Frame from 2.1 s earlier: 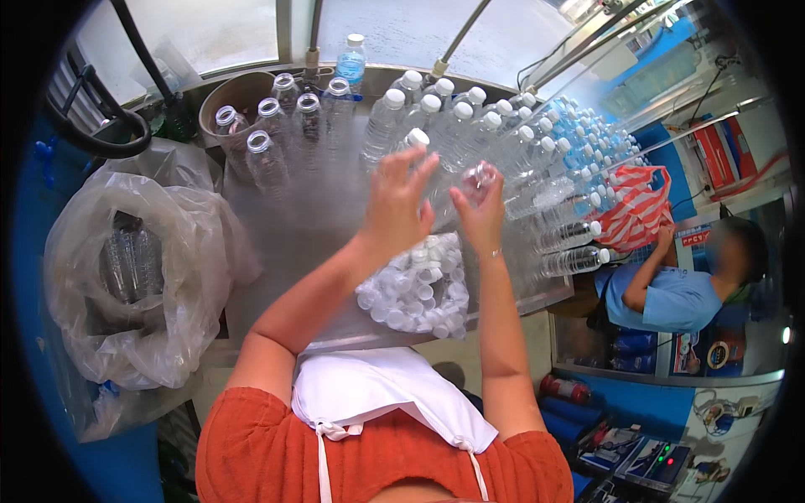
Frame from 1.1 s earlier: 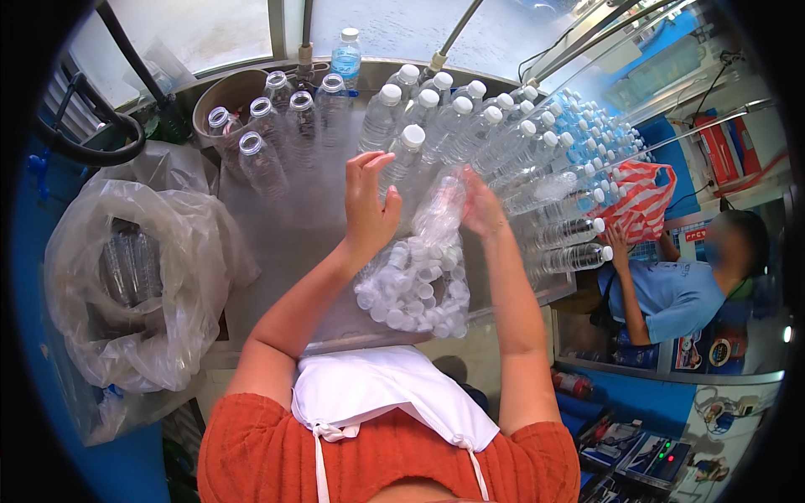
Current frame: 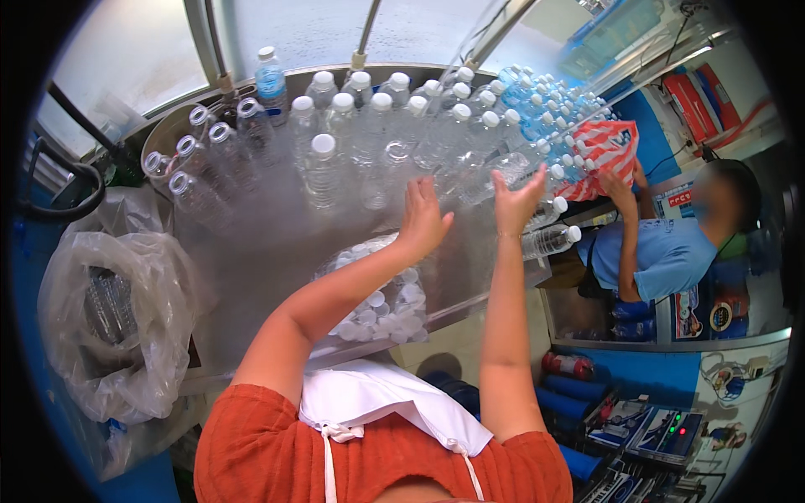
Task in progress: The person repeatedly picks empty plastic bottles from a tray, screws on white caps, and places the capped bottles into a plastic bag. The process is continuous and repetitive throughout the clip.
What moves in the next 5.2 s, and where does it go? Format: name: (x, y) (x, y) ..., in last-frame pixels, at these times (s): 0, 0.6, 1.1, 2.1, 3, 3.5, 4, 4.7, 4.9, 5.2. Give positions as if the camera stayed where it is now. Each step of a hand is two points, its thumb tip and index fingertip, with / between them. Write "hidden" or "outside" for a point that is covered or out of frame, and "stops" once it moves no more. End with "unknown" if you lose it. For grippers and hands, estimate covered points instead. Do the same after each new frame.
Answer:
clear plastic bottle: (481, 186) (491, 192) (492, 186) (494, 175) (542, 220) (513, 213) (488, 180) (469, 181) stops
clear plastic bottle: (507, 167) (503, 174) (473, 217) (280, 197) (280, 197) (280, 197) (280, 197) (280, 197) (285, 183) (287, 245)
white bottle cap: hidden hidden hidden (341, 262) (453, 228) (487, 184) (417, 239) (309, 190) (281, 154) (299, 187)
left hand: (445, 210)/(432, 175) (460, 191)/(456, 155) (464, 240)/(476, 197) (339, 267)/(336, 262) (446, 225)/(445, 221) (487, 176)/(492, 178) (412, 234)/(421, 227) (307, 224)/(271, 198) (311, 208)/(281, 174) (298, 307)/(319, 258)
right hand: (501, 169)/(542, 165) (485, 187)/(515, 175) (487, 228)/(496, 201) (504, 162)/(530, 149) (534, 184)/(505, 180) (511, 207)/(543, 184) (487, 170)/(517, 156) (312, 197)/(306, 177) (287, 164)/(278, 149) (322, 190)/(294, 176)

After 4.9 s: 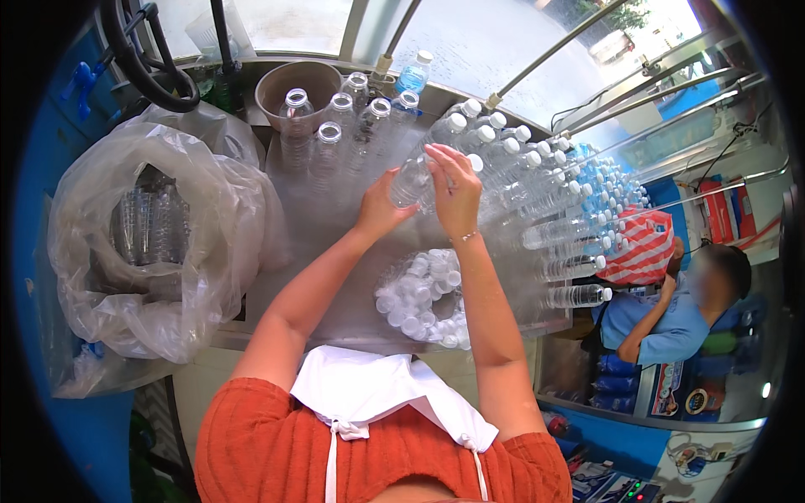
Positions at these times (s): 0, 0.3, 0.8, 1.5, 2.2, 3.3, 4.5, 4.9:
clear plastic bottle: (448, 182) (448, 182) (448, 182) (414, 174) (418, 161) stops
clear plastic bottle: (413, 179) (432, 233) (388, 293) (444, 185) (432, 268) (439, 197) (449, 171) (449, 171)
white bottle cap: (431, 153) (467, 190) (478, 249) (474, 161) (500, 203) (471, 167) (473, 150) (473, 150)
left hand: (415, 208)/(399, 168) (415, 289)/(433, 253) (365, 306)/(418, 315) (417, 201)/(396, 162) (428, 287)/(459, 279) (420, 217)/(397, 165) (193, 256)/(193, 235) (190, 247)/(175, 227)
right hand: (433, 164)/(430, 148) (489, 201)/(467, 181) (473, 239)/(469, 235) (459, 154)/(474, 139) (523, 209)/(496, 179) (461, 160)/(473, 165) (449, 303)/(453, 293) (443, 294)/(454, 280)

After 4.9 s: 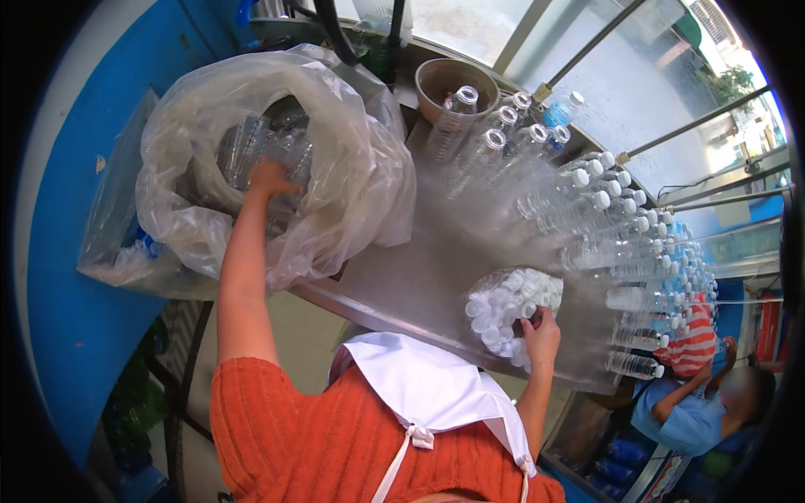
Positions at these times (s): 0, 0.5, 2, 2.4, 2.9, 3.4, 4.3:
clear plastic bottle: (592, 254) (592, 254) (592, 254) (592, 254) (592, 254) (602, 251) (609, 251)
clear plastic bottle: (289, 161) (422, 241) (475, 218) (498, 192) stops
white bottle cap: hidden hidden hidden hidden (544, 334) (573, 283) (635, 262)
left hand: (294, 192)/(284, 169) (376, 276)/(382, 230) (461, 237)/(464, 196) (487, 213)/(479, 181) (580, 272)/(589, 227) (577, 271)/(589, 231) (584, 271)/(596, 230)
right hand: (523, 322)/(537, 312) (522, 323)/(536, 313) (594, 267)/(616, 277) (557, 315)/(561, 308) (540, 342)/(547, 339) (576, 282)/(578, 277) (637, 269)/(647, 258)

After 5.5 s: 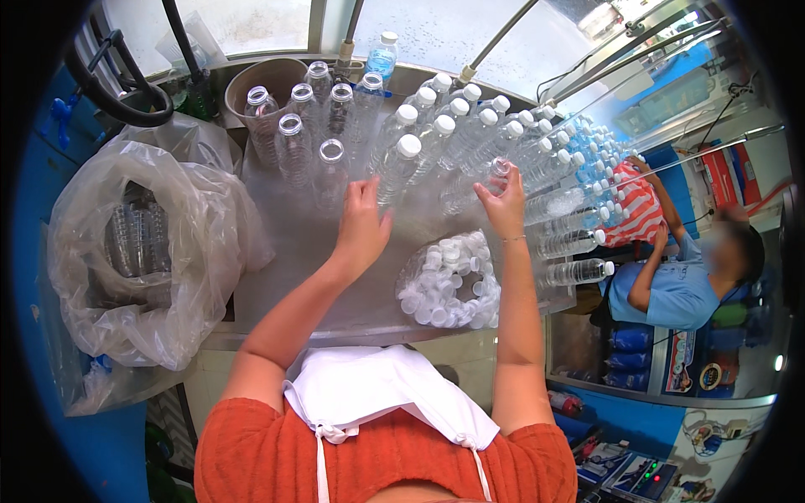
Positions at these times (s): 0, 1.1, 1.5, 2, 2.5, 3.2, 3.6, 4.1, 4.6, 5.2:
clear plastic bottle: (553, 205) (553, 205) (553, 205) (558, 203) (517, 190) (505, 186) stops
clear plastic bottle: (331, 175) (358, 194) (405, 213) (474, 179) stops
clear plastic bottle: (474, 189) (497, 200) (466, 185) (538, 259) (533, 213) (543, 208) (552, 240) (536, 235) (541, 209) (555, 207)
white bottle cap: hidden hidden hidden hidden hidden (468, 235) (520, 217) (547, 207) (542, 195) (535, 178)
left hand: (386, 214)/(375, 178) (361, 216)/(338, 169) (404, 234)/(391, 182) (529, 223)/(539, 193) (511, 205)/(507, 167) (463, 258)/(466, 251) (524, 215)/(526, 216) (541, 210)/(550, 200) (533, 186)/(545, 165) (445, 215)/(431, 169)
right hand: (475, 185)/(501, 160) (489, 193)/(464, 192) (468, 183)/(496, 162) (548, 238)/(569, 226) (546, 209)/(570, 199) (556, 201)/(579, 191) (557, 219)/(539, 214) (552, 222)/(573, 211) (555, 201)/(583, 194) (528, 181)/(540, 166)

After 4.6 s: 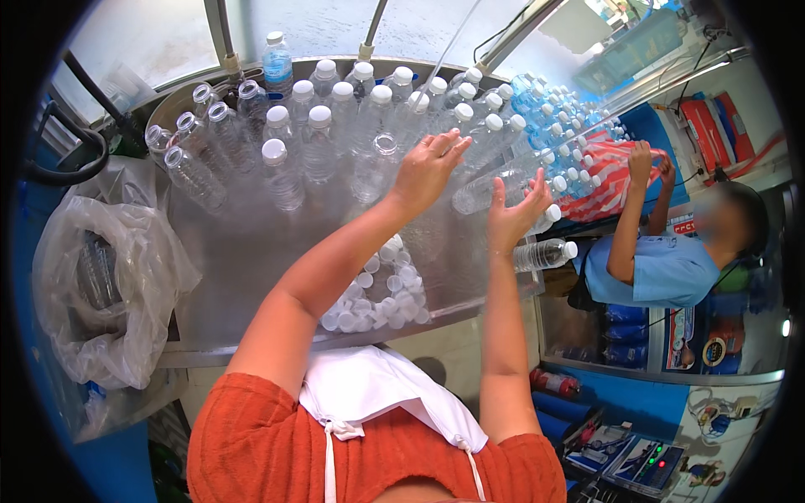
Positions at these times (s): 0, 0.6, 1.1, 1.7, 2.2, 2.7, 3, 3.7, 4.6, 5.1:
clear plastic bottle: (430, 172) (430, 176) (403, 234) (323, 252) (306, 283) (257, 317) (285, 270) (264, 205) (231, 318) (252, 276)
clear plastic bottle: (491, 187) (507, 183) stops
white bottle cap: (473, 172) (450, 155) (412, 190) (322, 199) (301, 215) (275, 270) (264, 238) (247, 180) (233, 265) (240, 202)
left hand: (458, 164)/(467, 137) (364, 210)/(339, 164) (388, 293)/(392, 235) (315, 305)/(303, 234) (278, 322)/(329, 284) (219, 347)/(281, 319) (267, 308)/(264, 254) (297, 227)/(244, 185) (226, 335)/(284, 318) (275, 291)/(277, 247)
right hand: (491, 177)/(526, 164) (447, 158)/(458, 138) (440, 195)/(432, 173) (477, 210)/(474, 212) (359, 215)/(331, 196) (295, 252)/(306, 240) (306, 213)/(318, 223) (289, 170)/(288, 148) (261, 244)/(280, 233) (290, 207)/(303, 213)

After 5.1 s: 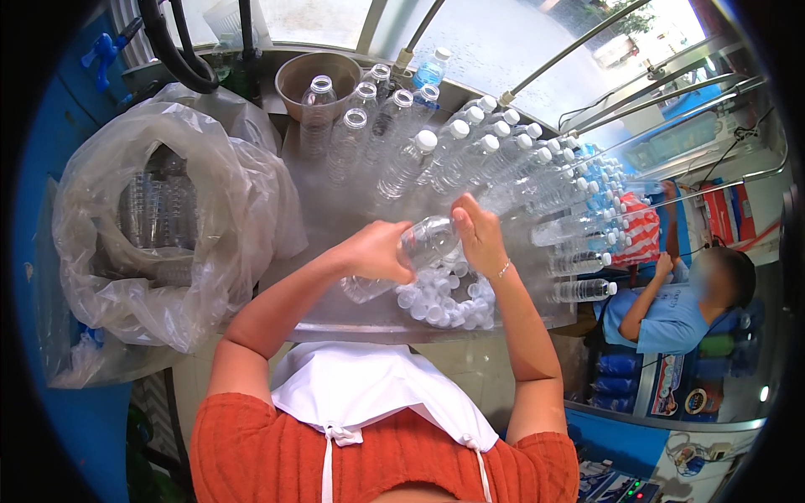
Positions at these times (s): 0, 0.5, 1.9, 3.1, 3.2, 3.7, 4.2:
clear plastic bottle: (402, 257) (430, 180) (464, 163) stops
clear plastic bottle: (405, 165) (405, 165) (403, 130) stops
clear plastic bottle: (419, 111) (419, 111) (530, 67) (545, 203) (545, 202) (547, 204) (549, 208)
white bottle cap: (425, 141) (425, 141) (418, 104) stops
white bottle cap: (472, 195) (454, 160) (480, 141) stops
left hand: (409, 276)/(410, 237) (427, 209)/(377, 155) (400, 172)/(376, 136) (398, 161)/(376, 128) (397, 165)/(371, 133) (389, 242)/(401, 227) (400, 262)/(411, 246)
right hand: (457, 207)/(455, 215) (442, 156)/(460, 152) (616, 116)/(631, 77) (549, 185)/(570, 178) (552, 181)/(568, 177) (561, 182)/(575, 174) (451, 286)/(454, 273)

